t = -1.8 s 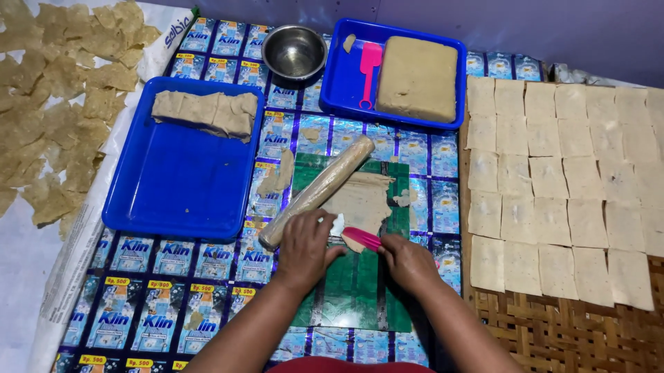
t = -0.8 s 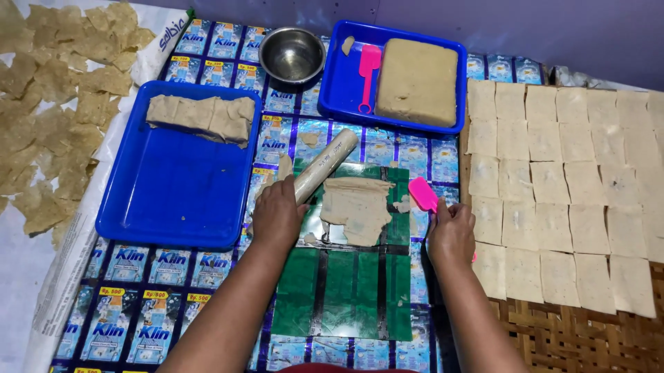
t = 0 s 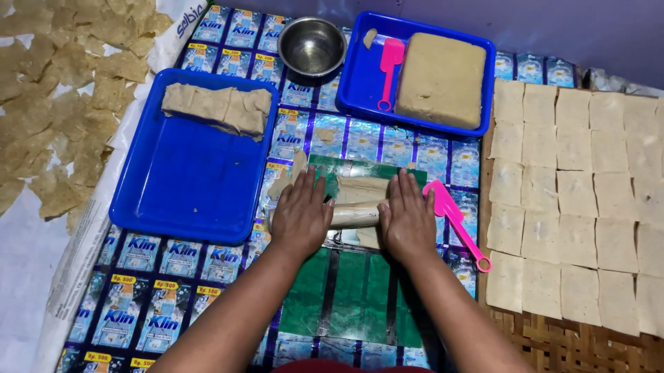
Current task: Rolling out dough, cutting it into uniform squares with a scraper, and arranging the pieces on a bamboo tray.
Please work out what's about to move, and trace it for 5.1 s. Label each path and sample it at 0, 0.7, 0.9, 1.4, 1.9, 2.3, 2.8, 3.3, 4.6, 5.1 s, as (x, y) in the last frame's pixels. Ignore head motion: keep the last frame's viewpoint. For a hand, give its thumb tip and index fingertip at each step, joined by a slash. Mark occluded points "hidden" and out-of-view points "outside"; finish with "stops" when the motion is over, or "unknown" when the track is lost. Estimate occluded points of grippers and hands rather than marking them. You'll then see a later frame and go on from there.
plastic-wrapped rolling pin: (342, 216) (340, 234) (342, 241) (342, 250) (343, 247) (351, 234) (352, 244) (356, 231) (298, 207) (296, 214)
pink plastic spatula: (455, 222) (455, 222) (455, 222) (455, 222) (455, 222) (455, 222) (455, 222) (455, 222) (447, 221) (403, 285)
left hand: (330, 201)/(321, 178) (323, 215)/(322, 183) (326, 220)/(324, 191) (328, 227)/(325, 198) (334, 218)/(323, 192) (346, 197)/(332, 174) (346, 214)/(337, 187) (352, 199)/(340, 173) (303, 248)/(295, 220) (362, 308)/(362, 271)
right hand: (381, 204)/(393, 177) (377, 211)/(387, 187) (377, 223)/(390, 198) (376, 236)/(395, 207) (381, 225)/(395, 197) (392, 196)/(403, 174) (403, 221)/(412, 194) (406, 205)/(413, 182) (445, 232)/(451, 228) (402, 293)/(413, 296)

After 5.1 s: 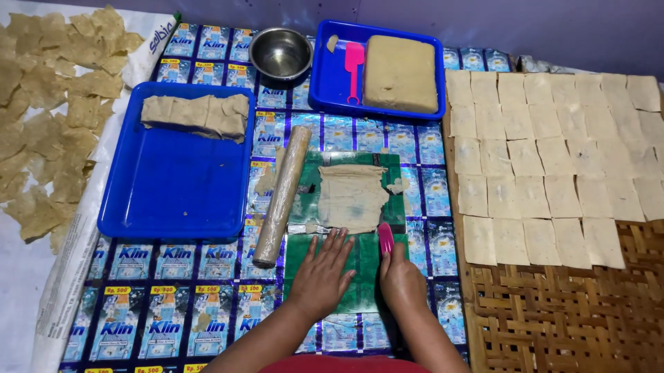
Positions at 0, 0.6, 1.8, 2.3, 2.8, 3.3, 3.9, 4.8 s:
pink plastic spatula: (387, 249) (381, 219) (414, 190) (375, 185) (357, 206) (337, 254) (333, 224) (416, 228)
left hand: (353, 271)/(349, 237) (353, 268)/(348, 235) (352, 264)/(348, 233) (351, 264)/(346, 232) (333, 261)/(335, 235) (326, 267)/(320, 243) (317, 272)/(319, 242) (325, 266)/(321, 243)
right hand: (387, 257)/(396, 258) (379, 232)/(390, 234) (412, 195)/(414, 191) (371, 190)/(376, 188) (363, 215)/(370, 216) (338, 266)/(350, 263) (334, 236)/(346, 236) (416, 234)/(415, 225)

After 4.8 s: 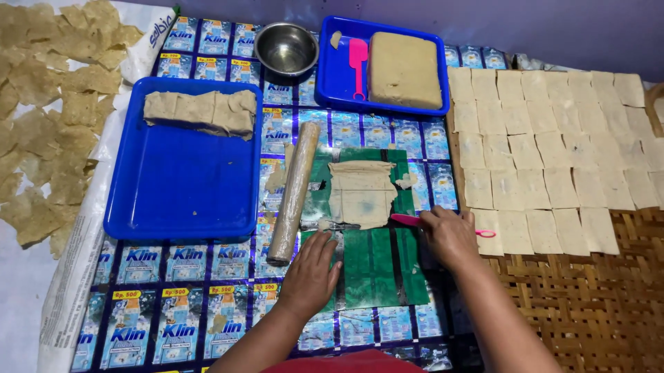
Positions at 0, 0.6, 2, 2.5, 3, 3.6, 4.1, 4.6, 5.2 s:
pink plastic spatula: (427, 224) (399, 219) (383, 216) (369, 251) (416, 237) (421, 194) (403, 226) (360, 226) (395, 233)
cut dough square: hidden hidden hidden hidden hidden (361, 206) (366, 209) (338, 225) (344, 201)
left hand: (339, 264)/(334, 241) (338, 264)/(334, 242) (338, 262)/(336, 242) (338, 264)/(335, 245) (337, 264)/(333, 242) (337, 265)/(333, 244) (351, 221)/(356, 210) (327, 192)/(346, 200) (341, 186)/(337, 187)
right hand: (424, 230)/(423, 221) (401, 221)/(397, 217) (384, 221)/(382, 219) (370, 258)/(374, 258) (417, 240)/(407, 220) (421, 187)/(424, 197) (400, 224)/(399, 235) (368, 248)/(370, 230) (393, 250)/(401, 234)

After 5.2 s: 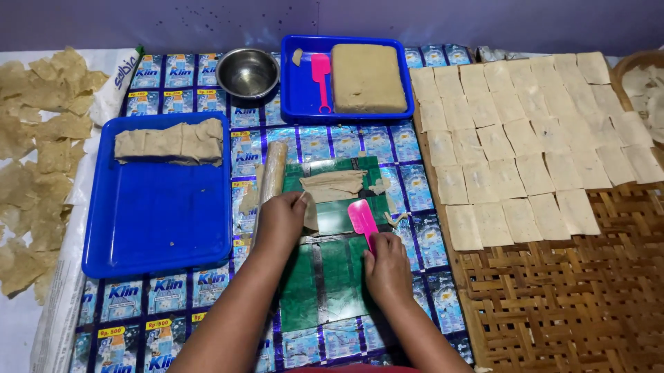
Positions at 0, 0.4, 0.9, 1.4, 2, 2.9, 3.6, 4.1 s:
pink plastic spatula: (370, 237) (375, 252) (375, 252) (375, 252) (375, 252) (375, 252) (368, 244) (389, 171)
cut dough square: (309, 212) (369, 220) (530, 262) (640, 196) (617, 208) (611, 208) (579, 215) (579, 215)
left hand: (304, 198)/(303, 199) (360, 204)/(362, 201) (512, 243)/(512, 248) (543, 274)/(540, 274) (540, 270)/(542, 272) (534, 275)/(534, 274) (317, 230)/(319, 217) (307, 192)/(315, 178)
right hand: (368, 254)/(374, 237) (404, 212)/(376, 213) (580, 261)/(551, 258) outside/(663, 191) outside/(639, 217) (663, 227)/(636, 226) (368, 266)/(374, 240) (390, 170)/(393, 170)

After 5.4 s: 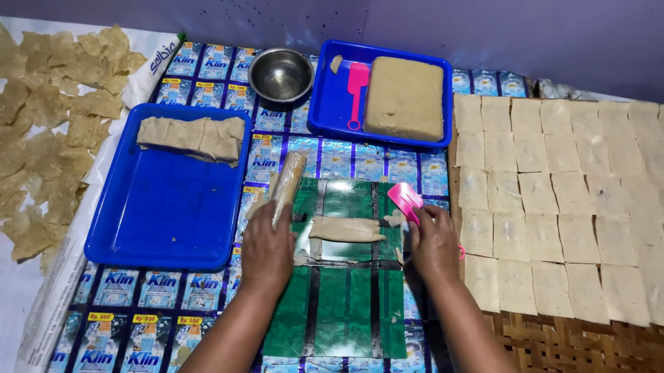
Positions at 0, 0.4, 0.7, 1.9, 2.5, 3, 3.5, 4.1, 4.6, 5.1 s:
plastic-wrapped rolling pin: (276, 210) (322, 241) (340, 220) (338, 233) (334, 256) (338, 223) (333, 235) (334, 257) (330, 263) (330, 262)
pink plastic spatula: (418, 216) (429, 228) stops
left hand: (289, 231)/(287, 204) (314, 256)/(324, 222) (339, 219)/(328, 208) (314, 199)/(312, 181) (313, 255)/(300, 229) (313, 192)/(305, 173) (305, 218)/(303, 193) (302, 225)/(301, 197) (297, 246)/(293, 219) (311, 258)/(302, 233)
right hand: (413, 224)/(415, 210) (380, 208)/(383, 199) (376, 197)/(383, 200) (379, 211)/(381, 181) (372, 252)/(388, 223) (371, 186)/(376, 163) (374, 215)/(376, 187) (377, 218)/(385, 196) (376, 240)/(376, 214) (379, 240)/(380, 215)

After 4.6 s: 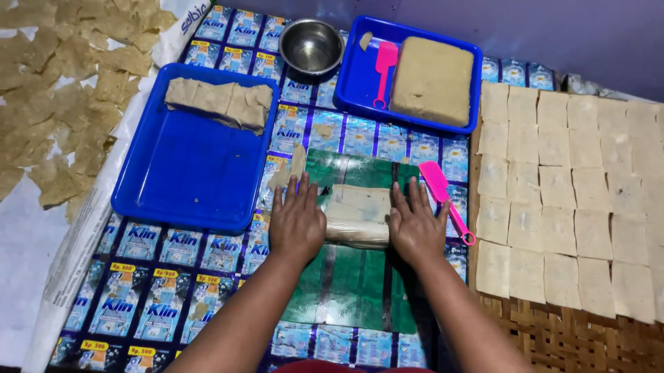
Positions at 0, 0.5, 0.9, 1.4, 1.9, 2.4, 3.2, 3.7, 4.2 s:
plastic-wrapped rolling pin: (348, 229) (349, 227) (347, 193) (350, 220) (348, 272) (345, 292) stops
pink plastic spatula: (446, 201) (446, 201) (446, 201) (446, 201) (442, 194) (425, 261) (390, 271) (392, 245) (427, 214)
left hand: (316, 210)/(313, 185) (331, 221)/(323, 197) (335, 155)/(327, 135) (332, 221)/(330, 193) (311, 265)/(321, 245) (333, 261)/(342, 253) (368, 275)/(374, 243) stops
right hand: (394, 210)/(395, 186) (397, 210)/(400, 186) (405, 149)/(413, 131) (394, 217)/(403, 188) (445, 200)/(456, 183) (423, 263)/(430, 268) (388, 275)/(398, 279) (390, 250)/(401, 253) (428, 239)/(436, 224)

